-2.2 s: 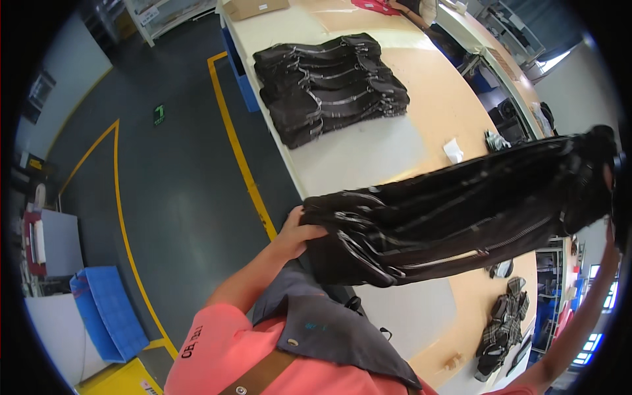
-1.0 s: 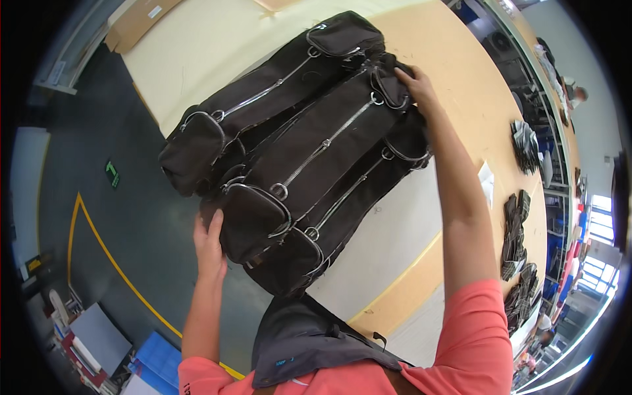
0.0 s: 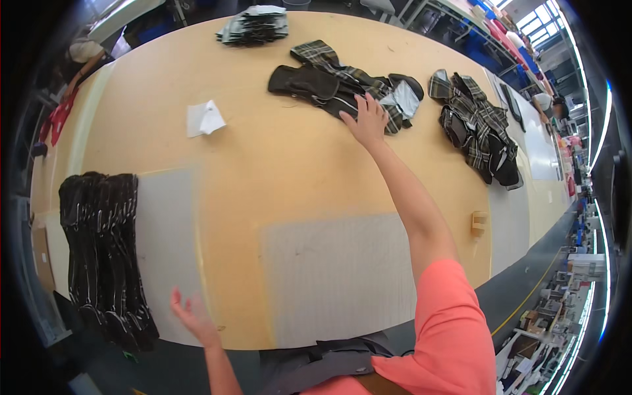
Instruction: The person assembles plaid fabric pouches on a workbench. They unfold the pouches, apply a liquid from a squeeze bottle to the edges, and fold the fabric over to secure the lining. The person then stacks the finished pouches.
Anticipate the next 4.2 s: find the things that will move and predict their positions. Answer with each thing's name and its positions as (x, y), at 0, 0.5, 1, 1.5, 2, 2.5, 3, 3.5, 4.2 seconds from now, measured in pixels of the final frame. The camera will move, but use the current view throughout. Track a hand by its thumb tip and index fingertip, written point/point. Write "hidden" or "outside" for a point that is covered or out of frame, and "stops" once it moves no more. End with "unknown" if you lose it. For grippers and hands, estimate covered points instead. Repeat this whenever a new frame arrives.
plaid-lined black pouch: (380, 104) (412, 143) (422, 194) (413, 199) (412, 201) (388, 283) (389, 293) (397, 286) (372, 306)
plaid-lined black pouch: (328, 93) (337, 148) (359, 197) stops
plaid-lined black pouch: (354, 75) (364, 112) (374, 159) stops
left hand: (192, 296)/(175, 289) (265, 259)/(247, 250) (266, 258)/(248, 248) (270, 251)/(252, 242) (317, 261)/(308, 253) (329, 266)/(296, 254) (352, 300)/(361, 273) (329, 300)/(320, 297) (258, 299)/(259, 288)
right hand: (341, 116)/(356, 98) (372, 159)/(376, 142) (420, 192)/(422, 183) (356, 186)/(362, 176) (378, 194)/(382, 186) (372, 294)/(371, 286) (387, 257)/(401, 231) (439, 281)/(443, 268) (449, 281)/(449, 278)

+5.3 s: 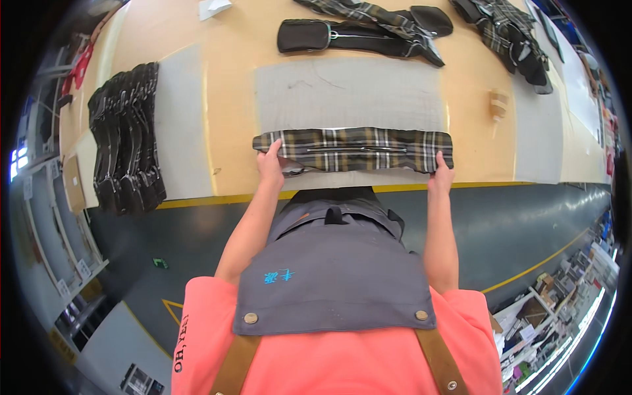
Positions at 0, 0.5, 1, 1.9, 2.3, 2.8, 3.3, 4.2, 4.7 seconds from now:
plaid-lined black pouch: (357, 39) (357, 39) (357, 39) (357, 39) (357, 39) (358, 36) outside (334, 114) (340, 112)
left hand: (280, 141)/(275, 138) (308, 157)/(299, 139) (279, 139)/(280, 137) (294, 153)/(294, 144) (357, 168)/(349, 147) (332, 63)/(325, 36) (343, 54)/(326, 23) (268, 99)/(270, 86) (255, 124)/(250, 112)
right hand: (438, 151)/(442, 147) (439, 150)/(442, 146) (439, 150)/(442, 147) (410, 154)/(410, 148) (379, 137)/(386, 123) (434, 63)/(432, 49) outside (468, 106)/(467, 109) (418, 112)/(421, 111)

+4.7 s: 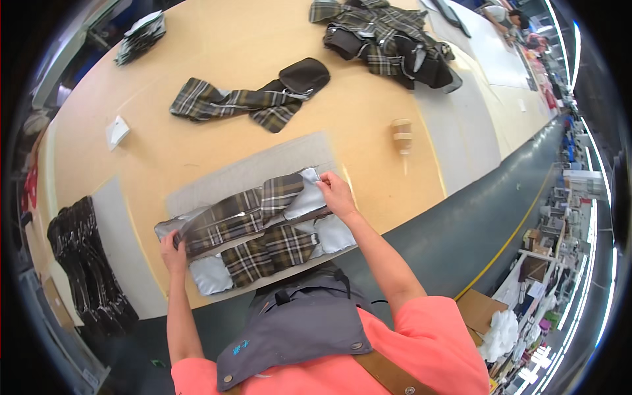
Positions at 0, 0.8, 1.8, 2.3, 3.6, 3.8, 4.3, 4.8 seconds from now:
plaid-lined black pouch: (247, 212) (255, 210) (259, 210) (259, 213) (263, 219) stops
plaid-lined black pouch: (252, 100) (252, 100) (252, 100) (252, 100) (256, 105) (250, 97) (258, 167) (257, 170)
left hand: (184, 241)/(176, 231) (177, 227)/(181, 230) (180, 231)/(185, 233) (243, 222)/(241, 215) (210, 112)/(203, 101) (201, 114)/(195, 109) (193, 180)/(186, 167) (187, 198)/(178, 195)
right hand: (321, 183)/(324, 180) (305, 203)/(315, 182) (345, 184)/(343, 180) (262, 219)/(256, 207) (310, 96)/(302, 87) (323, 78)/(319, 71) (315, 123)/(317, 115) (345, 147)/(351, 146)

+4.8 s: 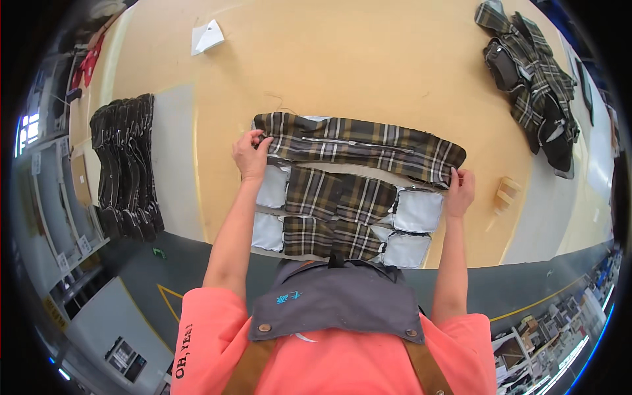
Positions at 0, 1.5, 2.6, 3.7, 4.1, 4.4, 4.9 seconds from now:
plaid-lined black pouch: (541, 94) hidden (359, 83) (373, 89) (367, 90) (373, 93) (371, 96)
left hand: (268, 140)/(258, 133) (342, 151)/(340, 136) (275, 74)/(266, 67) (261, 81)/(258, 85) (358, 102)/(352, 85) (347, 110)/(343, 90) (536, 87)/(585, 160)

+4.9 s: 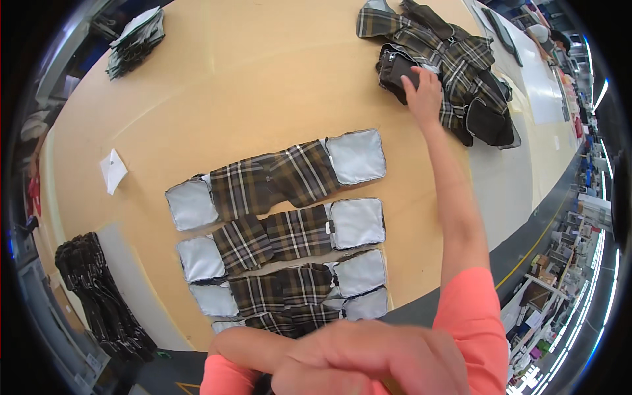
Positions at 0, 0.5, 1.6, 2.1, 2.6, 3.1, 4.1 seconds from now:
plaid-lined black pouch: (434, 61) (433, 51) (397, 28) (210, 149) (246, 128) stops
left hand: (313, 368)/outside (331, 253)/(372, 287) (168, 171)/(193, 143) (127, 181)/(144, 156) (177, 164)/(172, 162) (154, 157)/(153, 159) (274, 125)/(258, 108)
right hand: (405, 78)/(416, 69) (386, 39)/(390, 26) outside (300, 127)/(310, 101) (353, 98)/(354, 79) (358, 79)/(361, 75) (392, 148)/(395, 128)

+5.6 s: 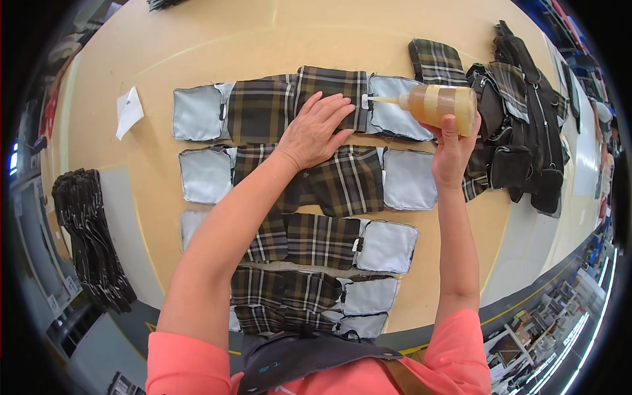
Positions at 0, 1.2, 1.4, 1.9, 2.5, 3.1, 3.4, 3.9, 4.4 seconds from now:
amber squeeze bottle: (440, 107) (432, 113) (430, 113) (472, 125) (462, 204) (434, 205) (435, 198) (482, 204) (420, 267)
left hand: (348, 131)/(354, 106) (348, 131)/(353, 106) (347, 130)/(352, 105) (343, 124)/(345, 103) (355, 206)/(365, 188) (343, 199)/(360, 187) (343, 199)/(360, 188) (345, 218)/(358, 206) (336, 269)/(341, 252)
right hand: (449, 114)/(459, 98) (428, 129)/(457, 106) (430, 127)/(456, 103) (497, 141)/(471, 116) (472, 217)/(473, 191) (433, 221)/(459, 188) (432, 214)/(462, 183) (502, 215)/(477, 183) (422, 278)/(442, 246)

